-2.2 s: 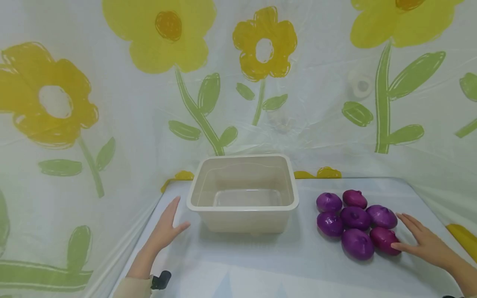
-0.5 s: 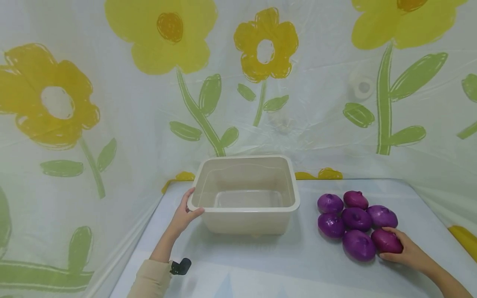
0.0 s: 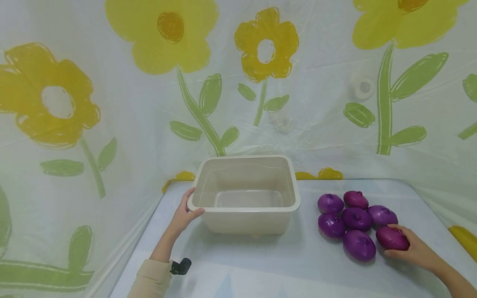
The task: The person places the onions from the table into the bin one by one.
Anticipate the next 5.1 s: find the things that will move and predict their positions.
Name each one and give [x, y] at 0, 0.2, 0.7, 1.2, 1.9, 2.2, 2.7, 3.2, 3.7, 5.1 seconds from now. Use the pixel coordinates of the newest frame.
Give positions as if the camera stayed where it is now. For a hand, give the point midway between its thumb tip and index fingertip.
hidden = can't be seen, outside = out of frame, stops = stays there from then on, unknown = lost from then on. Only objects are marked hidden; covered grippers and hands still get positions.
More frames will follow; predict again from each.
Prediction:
reddish-purple onion: [392, 238] [396, 234] [397, 213] [386, 192] [357, 166] [336, 157] [302, 148] [270, 148] [248, 163] [226, 196]
right hand: [389, 238] [393, 233] [393, 215] [382, 193] [352, 168] [332, 158] [297, 150] [266, 149] [245, 165] [302, 161]

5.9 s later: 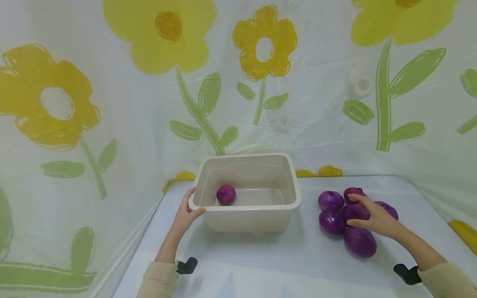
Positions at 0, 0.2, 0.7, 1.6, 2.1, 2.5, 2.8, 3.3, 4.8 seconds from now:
large purple onion: [360, 243] [360, 243] [360, 243] [360, 244] [364, 237] [365, 226] [360, 209] [339, 177] [254, 165]
right hand: [349, 209] [352, 221] [357, 236] [357, 241] [360, 233] [361, 222] [357, 205] [336, 175] [248, 162]

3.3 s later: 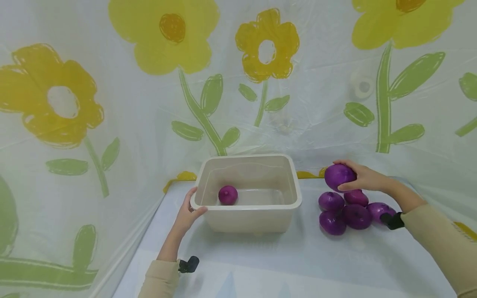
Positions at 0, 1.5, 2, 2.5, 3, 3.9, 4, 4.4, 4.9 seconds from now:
large purple onion: [340, 177] [255, 165] [252, 196] stops
right hand: [336, 175] [250, 162] [245, 163] [283, 160] [316, 173] [328, 209] [328, 212] [325, 220] [325, 227]

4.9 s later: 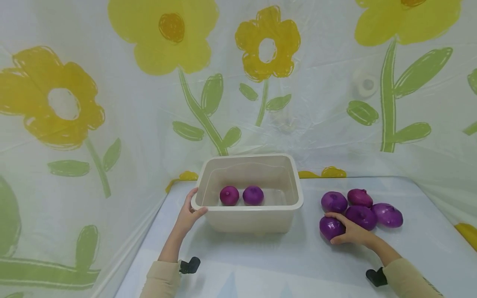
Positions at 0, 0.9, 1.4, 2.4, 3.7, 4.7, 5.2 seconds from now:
glossy purple onion: [332, 228] [331, 217] [332, 202] [304, 164] [254, 205] stops
right hand: [328, 228] [327, 216] [328, 202] [299, 163] [247, 162] [309, 156] [341, 171]

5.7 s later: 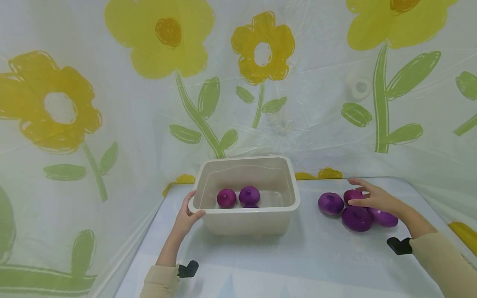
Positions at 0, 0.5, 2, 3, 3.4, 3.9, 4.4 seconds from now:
dark purple onion with a pale underside: [357, 219] [357, 219] [348, 222] [346, 200] [339, 181] [319, 163] [295, 156]
right hand: [350, 190] [353, 206] [347, 223] [345, 199] [337, 180] [317, 162] [293, 156]

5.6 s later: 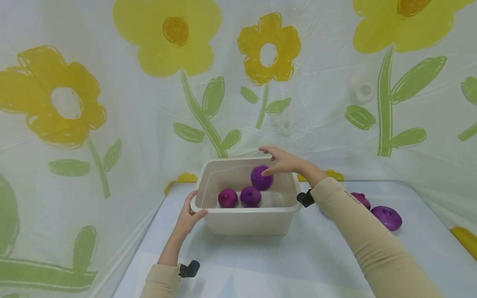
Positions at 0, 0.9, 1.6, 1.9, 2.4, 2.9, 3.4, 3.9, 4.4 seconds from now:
dark purple onion with a pale underside: [262, 178] [271, 202] stops
light purple onion: [333, 206] [333, 206] [333, 206] [333, 206] [331, 205] [331, 206] [331, 200] [330, 188] [324, 171]
right hand: [260, 161] [313, 159] [330, 186] [330, 195] [328, 205] [328, 207] [328, 201] [327, 189] [322, 172]

